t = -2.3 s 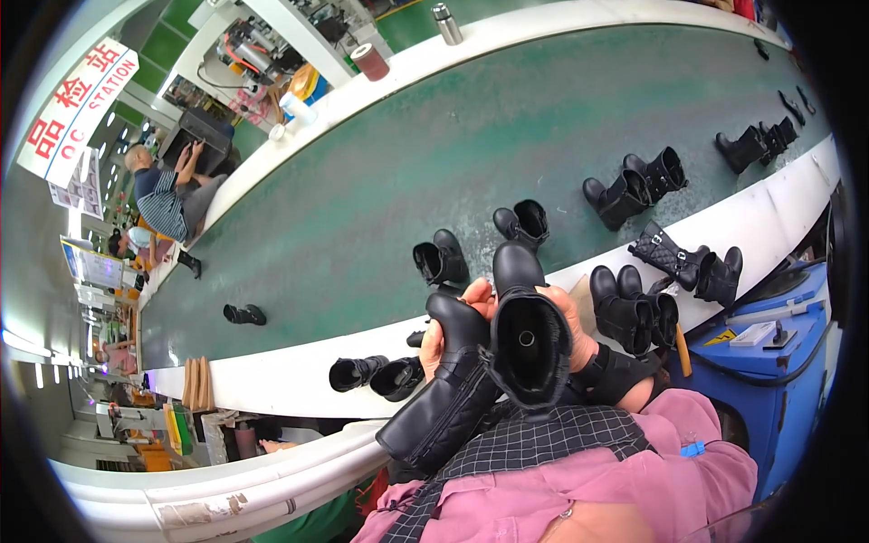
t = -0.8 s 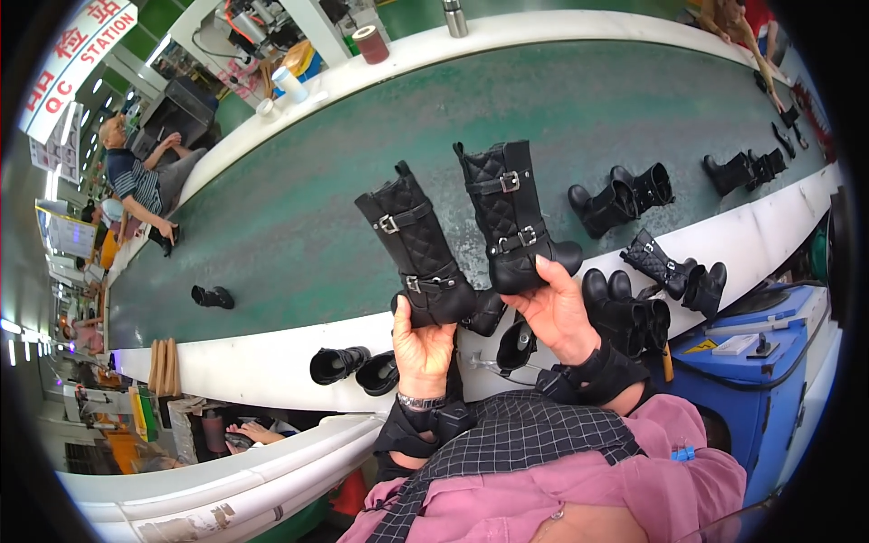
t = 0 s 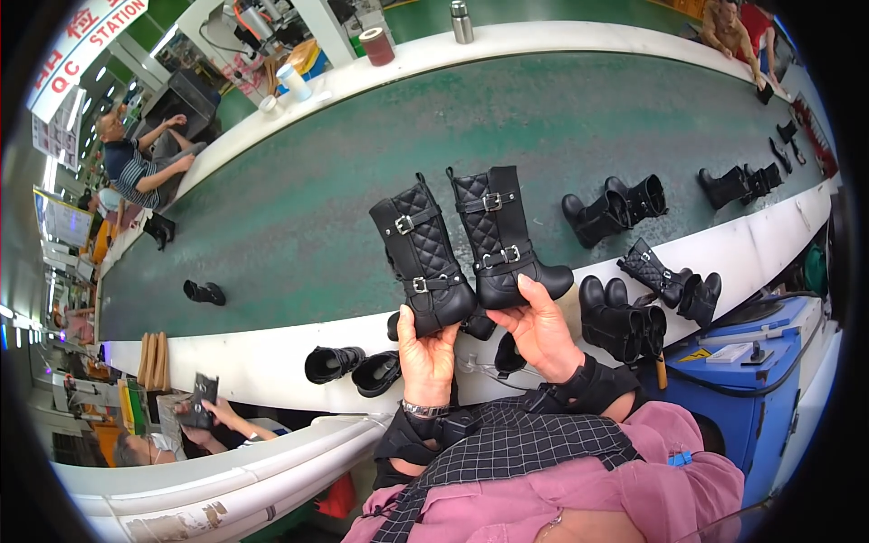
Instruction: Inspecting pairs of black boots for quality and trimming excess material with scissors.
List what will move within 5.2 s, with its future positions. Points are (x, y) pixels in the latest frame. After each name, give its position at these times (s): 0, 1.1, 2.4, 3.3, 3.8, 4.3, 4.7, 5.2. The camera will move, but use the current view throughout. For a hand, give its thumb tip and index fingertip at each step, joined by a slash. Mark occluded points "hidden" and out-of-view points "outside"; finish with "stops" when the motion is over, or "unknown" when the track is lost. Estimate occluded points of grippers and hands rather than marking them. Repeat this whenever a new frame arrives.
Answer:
black quilted buckle boot: (422, 261) (429, 258) (495, 228) (540, 194) (528, 147) (516, 147) (504, 154) (491, 160)
black quilted buckle boot: (501, 240) (503, 241) (569, 234) (613, 208) (610, 161) (598, 157) (584, 156) (570, 163)
left hand: (400, 306)/(418, 292) (404, 305)/(420, 290) (459, 268)/(474, 260) (498, 226)/(513, 221) (487, 180)/(497, 178) (480, 187)/(489, 181) (468, 197)/(480, 189) (458, 204)/(469, 196)
right hand: (526, 277)/(507, 277) (520, 282)/(508, 271) (579, 275)/(566, 269) (619, 251)/(602, 241) (618, 204)/(599, 198) (608, 201)/(590, 191) (596, 203)/(579, 191) (583, 205)/(567, 195)

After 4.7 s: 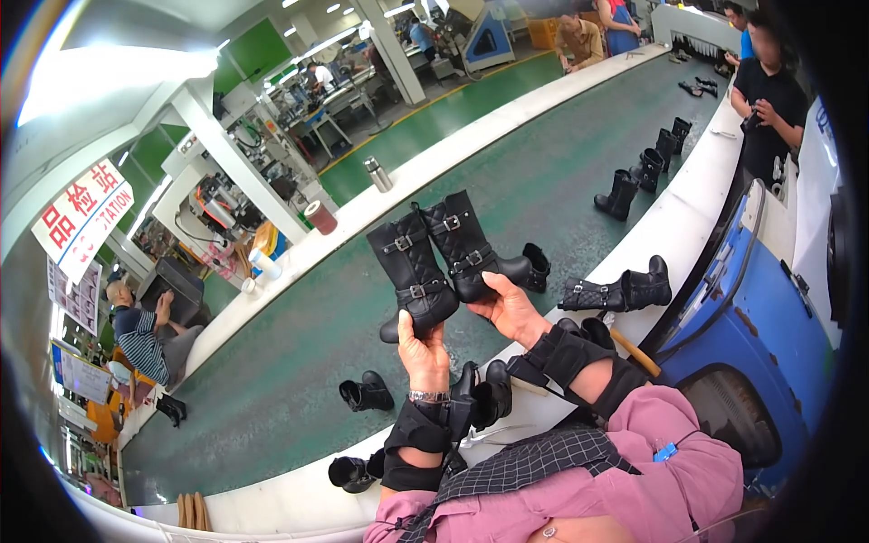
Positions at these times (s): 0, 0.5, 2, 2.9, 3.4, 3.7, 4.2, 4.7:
black quilted buckle boot: (413, 274) (408, 282) (400, 312) (398, 322) (395, 343) (394, 358) (393, 366) (420, 400)
black quilted buckle boot: (466, 248) (460, 258) (449, 283) (443, 295) (421, 310) (418, 320) (413, 330) (463, 362)
left hand: (399, 312)/(409, 304) (395, 319)/(405, 312) (394, 344)/(403, 338) (392, 354)/(402, 347) (400, 371)/(417, 363) (405, 382)/(422, 371) (408, 390)/(425, 381) (406, 396)/(422, 381)
right hand: (487, 275)/(477, 273) (481, 281)/(471, 280) (470, 304)/(463, 304) (464, 311)/(457, 314) (451, 315)/(440, 331) (445, 325)/(435, 341) (440, 334)/(432, 350) (458, 343)/(429, 362)

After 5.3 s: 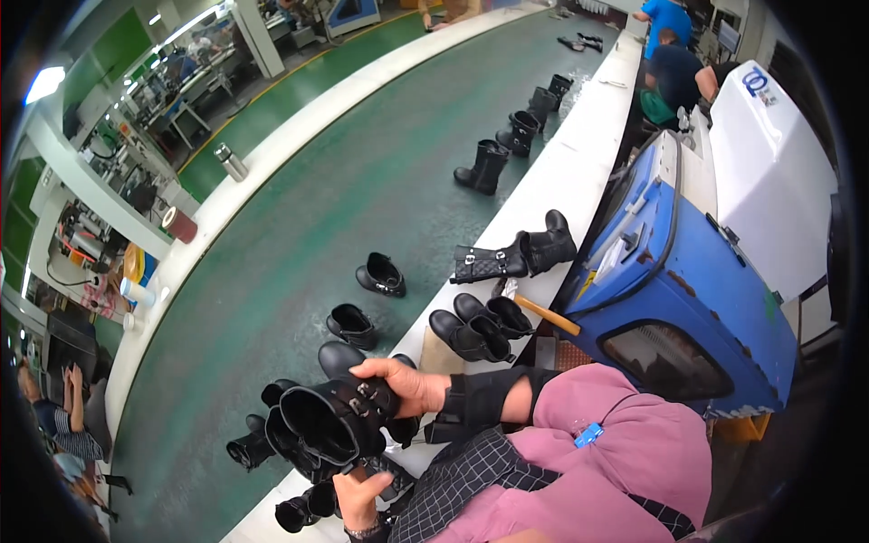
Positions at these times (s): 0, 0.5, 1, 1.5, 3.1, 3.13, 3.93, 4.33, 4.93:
black quilted buckle boot: (296, 441) (368, 294) (551, 156) (555, 181) stops
black quilted buckle boot: (342, 410) (482, 338) (561, 365) (570, 372) (415, 423) (424, 423) (442, 399) (430, 402) (382, 369)
black quilted buckle boot: (250, 445) (250, 445) (250, 445) (250, 445) (250, 445) (250, 445) (250, 445) (289, 400) (291, 407)
left hand: (381, 462)/(358, 431) (383, 311)/(370, 278) (559, 176)/(545, 154) (550, 205)/(540, 181) (252, 420)/(251, 425) (252, 418)/(250, 423) (274, 375)/(275, 381) (296, 395)/(297, 396) (302, 427)/(302, 416)
right hand: (355, 368)/(339, 391) (510, 302)/(474, 315) (589, 343)/(555, 343) (595, 349)/(562, 347) (425, 388)/(404, 405) (434, 385)/(410, 403) (440, 362)/(415, 382) (430, 366)/(405, 382) (385, 327)/(329, 327)

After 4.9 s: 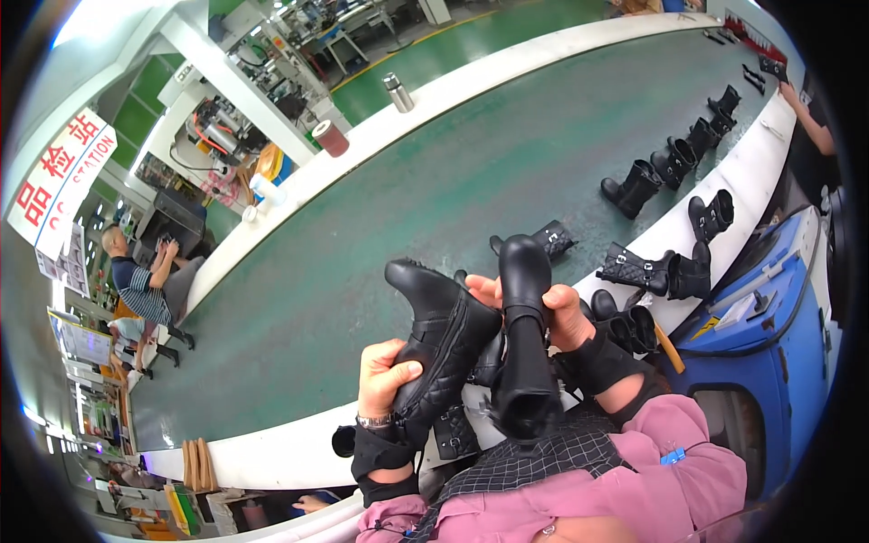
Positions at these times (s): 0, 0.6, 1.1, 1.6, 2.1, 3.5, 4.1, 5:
black quilted buckle boot: (525, 337) (579, 357) (480, 294) (478, 296) (499, 281) (504, 282) (526, 278) (496, 295)
black quilted buckle boot: (437, 346) (501, 388) (447, 343) (432, 337) (401, 344) (418, 337) (429, 335) (414, 335)
left hand: (421, 365)/(424, 355) (443, 362)/(438, 340) (433, 337)/(454, 319) (427, 351)/(448, 339) (414, 363)/(432, 351) (430, 361)/(449, 354) (444, 360)/(460, 357) (414, 377)/(427, 358)
right hand: (549, 297)/(487, 278) (566, 311)/(513, 318) (518, 295)/(477, 319) (527, 296)/(493, 325) (532, 296)/(508, 311) (531, 304)/(505, 324) (550, 308)/(517, 336) (527, 329)/(502, 325)

